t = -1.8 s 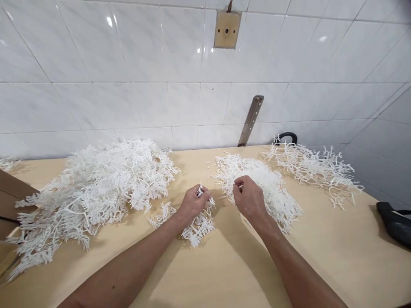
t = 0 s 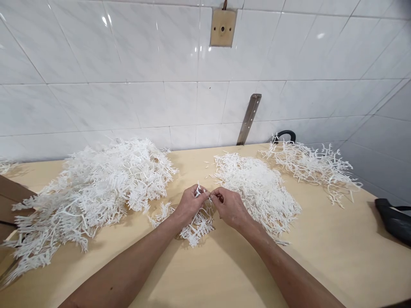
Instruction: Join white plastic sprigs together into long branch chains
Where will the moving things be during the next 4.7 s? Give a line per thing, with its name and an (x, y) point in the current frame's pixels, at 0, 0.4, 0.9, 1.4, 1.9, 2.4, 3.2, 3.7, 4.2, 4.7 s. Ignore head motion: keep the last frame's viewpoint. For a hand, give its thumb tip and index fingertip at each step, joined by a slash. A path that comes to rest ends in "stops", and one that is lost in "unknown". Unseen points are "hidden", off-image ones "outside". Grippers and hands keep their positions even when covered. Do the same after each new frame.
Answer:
right hand: (213, 195)/(211, 200) (213, 199)/(211, 204) (236, 186)/(231, 182) (211, 196)/(212, 199) (212, 199)/(211, 203) (213, 202)/(213, 206) (220, 196)/(217, 200) (218, 192)/(215, 195) (214, 198)/(215, 206) (219, 198)/(219, 204)

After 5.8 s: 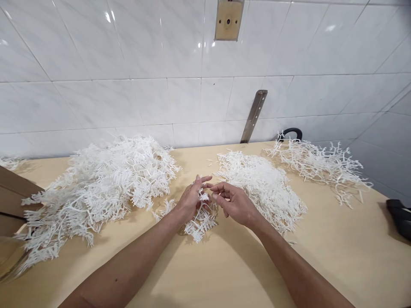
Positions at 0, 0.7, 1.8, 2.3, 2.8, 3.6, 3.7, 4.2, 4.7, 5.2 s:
left hand: (201, 175)/(210, 177) (201, 175)/(210, 186) (216, 189)/(209, 192) (216, 192)/(211, 196) (217, 189)/(211, 198) (216, 188)/(209, 194) (215, 187)/(208, 194) (213, 185)/(205, 192) (214, 186)/(206, 193) (215, 189)/(207, 194)
right hand: (213, 195)/(211, 193) (214, 194)/(214, 200) (217, 194)/(220, 200) (219, 193)/(219, 197) (217, 196)/(222, 203) (224, 192)/(221, 193) (227, 191)/(224, 192) (223, 193)/(219, 194) (225, 190)/(220, 190) (226, 191)/(221, 191)

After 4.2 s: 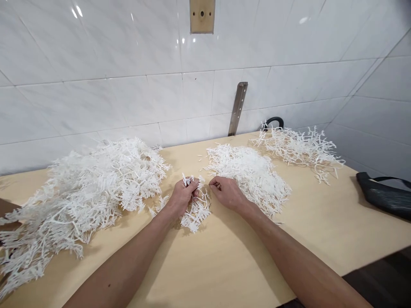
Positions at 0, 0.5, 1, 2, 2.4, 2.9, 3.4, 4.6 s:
right hand: (214, 187)/(210, 189) (216, 183)/(211, 184) (217, 184)/(212, 185) (213, 178)/(210, 181) (213, 176)/(209, 181) (207, 183)/(204, 186) (206, 182)/(206, 188) (215, 180)/(215, 181)

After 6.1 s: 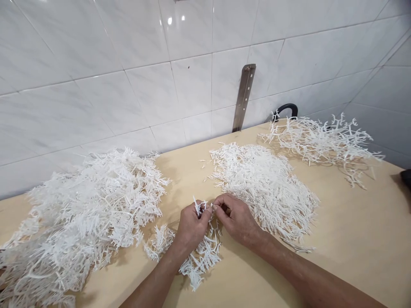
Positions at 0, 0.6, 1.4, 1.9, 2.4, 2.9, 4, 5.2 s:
right hand: (216, 206)/(216, 211) (215, 203)/(216, 211) (224, 199)/(220, 195) (215, 206)/(212, 206) (215, 208)/(214, 211) (232, 193)/(231, 193) (211, 208)/(211, 216) (221, 203)/(221, 211)

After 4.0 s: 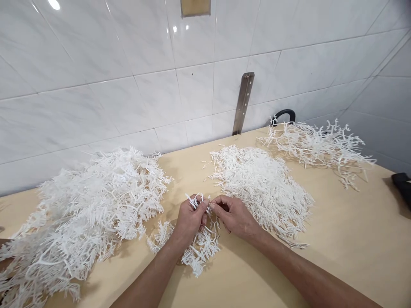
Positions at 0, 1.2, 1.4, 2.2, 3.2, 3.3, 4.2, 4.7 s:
white plastic branching sprig: (202, 240) (204, 243) stops
right hand: (211, 204)/(210, 212) (220, 200)/(220, 208) (239, 188)/(237, 190) (211, 209)/(209, 210) (213, 209)/(212, 215) (213, 209)/(212, 215) (214, 210)/(215, 217) (215, 207)/(214, 212)

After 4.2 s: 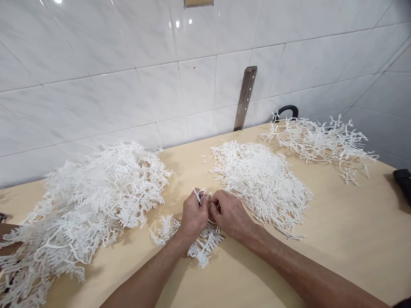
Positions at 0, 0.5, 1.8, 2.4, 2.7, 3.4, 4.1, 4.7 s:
white plastic branching sprig: (204, 236) (203, 234) (200, 233) (200, 232) (201, 234) (199, 226) (197, 232) (205, 214)
left hand: (208, 195)/(207, 202) (209, 193)/(207, 204) (210, 191)/(207, 205) (211, 192)/(208, 204) (211, 195)/(206, 207) (194, 181)/(201, 191) (188, 178)/(204, 191) (200, 183)/(210, 194)
right hand: (213, 202)/(214, 208) (215, 198)/(213, 203) (219, 196)/(212, 191) (213, 200)/(213, 205) (213, 202)/(213, 209) (238, 181)/(235, 179) (203, 218)/(206, 223) (215, 195)/(213, 200)

